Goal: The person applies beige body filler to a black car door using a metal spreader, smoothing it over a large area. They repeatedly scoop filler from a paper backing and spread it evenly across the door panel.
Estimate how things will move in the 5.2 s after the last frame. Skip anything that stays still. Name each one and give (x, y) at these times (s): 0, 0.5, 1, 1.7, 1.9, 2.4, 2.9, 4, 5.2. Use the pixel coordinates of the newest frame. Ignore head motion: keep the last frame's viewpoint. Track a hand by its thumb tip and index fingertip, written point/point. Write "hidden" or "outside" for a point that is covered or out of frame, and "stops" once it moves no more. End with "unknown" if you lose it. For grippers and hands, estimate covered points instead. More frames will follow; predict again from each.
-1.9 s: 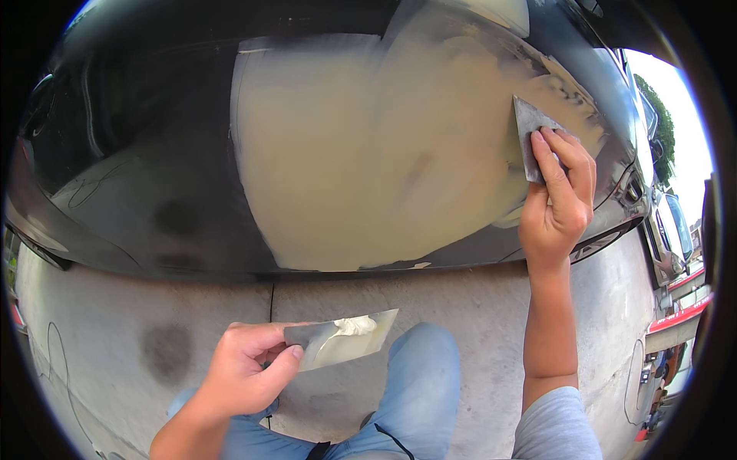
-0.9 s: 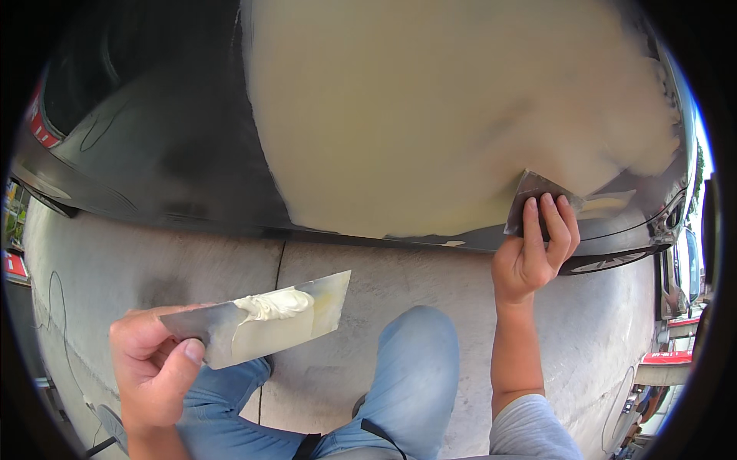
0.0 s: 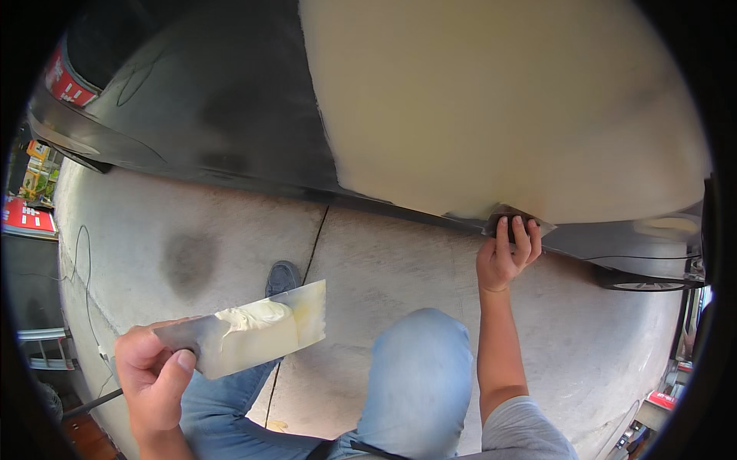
wide metal plate with body filler: (244, 330) (378, 320) (494, 325) (470, 339) (428, 343) (265, 325) (298, 327) (495, 304) (486, 281)
small metal spreader: (518, 223) (505, 248) (569, 328) hidden hidden (531, 219) (465, 243) (540, 289) (559, 318)
left hand: (187, 358)/(195, 339) (305, 317)/(316, 321) (451, 295)/(452, 304) (382, 337)/(411, 318) (330, 342)/(349, 327) (175, 356)/(187, 313) (213, 339)/(226, 316) (445, 327)/(466, 297) (440, 297)/(460, 276)
right hand: (506, 231)/(500, 217) (512, 269)/(510, 251) (564, 351)/(570, 330) unknown

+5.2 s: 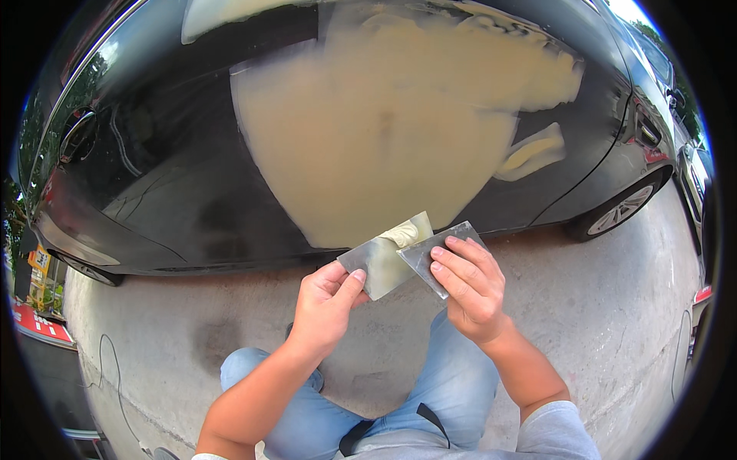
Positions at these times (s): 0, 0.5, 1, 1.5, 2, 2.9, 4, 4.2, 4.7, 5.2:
wide metal plate with body filler: (386, 255) (372, 252) (370, 280) (365, 281) (366, 280) (368, 278) (369, 282) (368, 281) (398, 286) (381, 276)
small metal spreader: (442, 258) (412, 293) (573, 81) (558, 85) (557, 87) (584, 82) (570, 86) (562, 111) (519, 191) (532, 183)
left hand: (360, 270)/(373, 259) (341, 268)/(353, 259) (338, 291)/(348, 286) (332, 291)/(341, 287) (334, 290)/(342, 289) (336, 286)/(345, 283) (336, 290)/(345, 291) (337, 289)/(344, 289) (360, 283)/(370, 278) (344, 278)/(352, 269)
right hand: (448, 278)/(435, 266) (435, 296)/(423, 283) (569, 100)/(562, 75) (554, 101)/(546, 77) (556, 110)/(545, 82) (581, 105)/(575, 77) (568, 106)/(559, 80) (559, 131)/(549, 105) (525, 210)/(520, 190) (551, 206)/(541, 188)

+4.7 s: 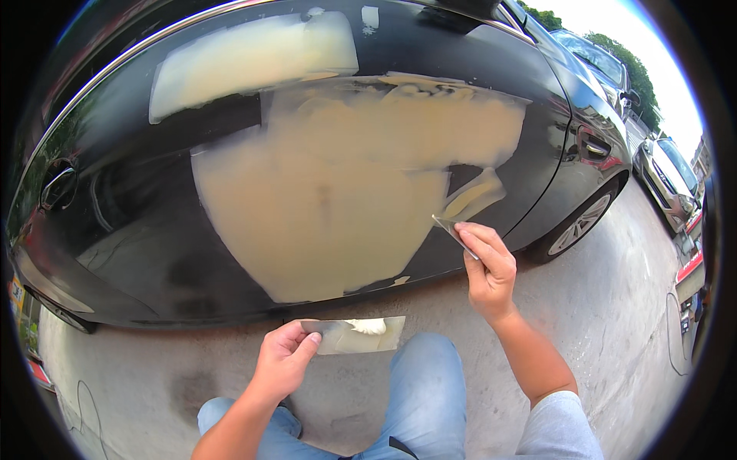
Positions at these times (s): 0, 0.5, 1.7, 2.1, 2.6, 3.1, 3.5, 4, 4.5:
wide metal plate with body filler: (352, 335) (336, 327) (340, 328) (330, 332) (342, 334) (333, 311) (341, 331) (356, 352) (331, 327)
small metal spreader: (456, 237) (468, 228) (507, 142) (492, 137) (451, 233) (423, 306) (382, 321) (386, 326) (372, 322)
left hand: (317, 334)/(326, 329) (302, 330)/(309, 322) (303, 330)/(311, 325) (295, 334)/(303, 327) (306, 335)/(316, 329) (305, 320)/(314, 317) (329, 344)/(336, 323) (324, 353)/(329, 346) (310, 335)/(318, 330)
right hand: (464, 253)/(457, 236) (490, 246)/(476, 232) (512, 165)/(502, 141) (493, 159)/(479, 135) (459, 250)/(449, 234) (426, 301)/(415, 294) (391, 313)/(385, 306) (398, 319)/(387, 311) (381, 342)/(364, 330)

